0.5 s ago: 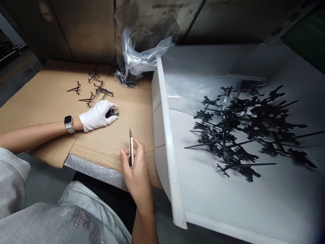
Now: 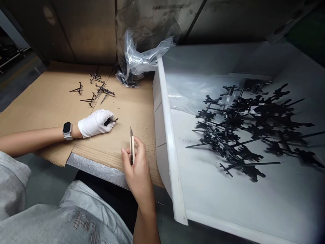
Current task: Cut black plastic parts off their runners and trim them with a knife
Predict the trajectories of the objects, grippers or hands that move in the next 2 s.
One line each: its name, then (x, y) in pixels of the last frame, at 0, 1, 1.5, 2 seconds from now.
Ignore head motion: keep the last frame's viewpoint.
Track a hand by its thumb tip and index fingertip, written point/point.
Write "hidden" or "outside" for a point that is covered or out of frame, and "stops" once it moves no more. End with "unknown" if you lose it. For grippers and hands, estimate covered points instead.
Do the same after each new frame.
small black plastic parts: (110, 121) outside hidden hidden
left hand: (111, 121)/(112, 120) outside unknown

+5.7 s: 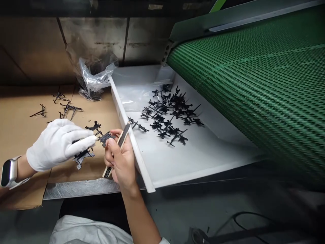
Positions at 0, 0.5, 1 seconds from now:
utility knife: (119, 145) (111, 138) (104, 150)
black runner with four parts: (92, 144) (88, 152) (79, 160)
left hand: (80, 138)/(99, 141) (72, 133)/(94, 145) (83, 151)/(81, 169)
right hand: (104, 136)/(110, 133) (94, 132)/(99, 135) (100, 145)/(98, 137)

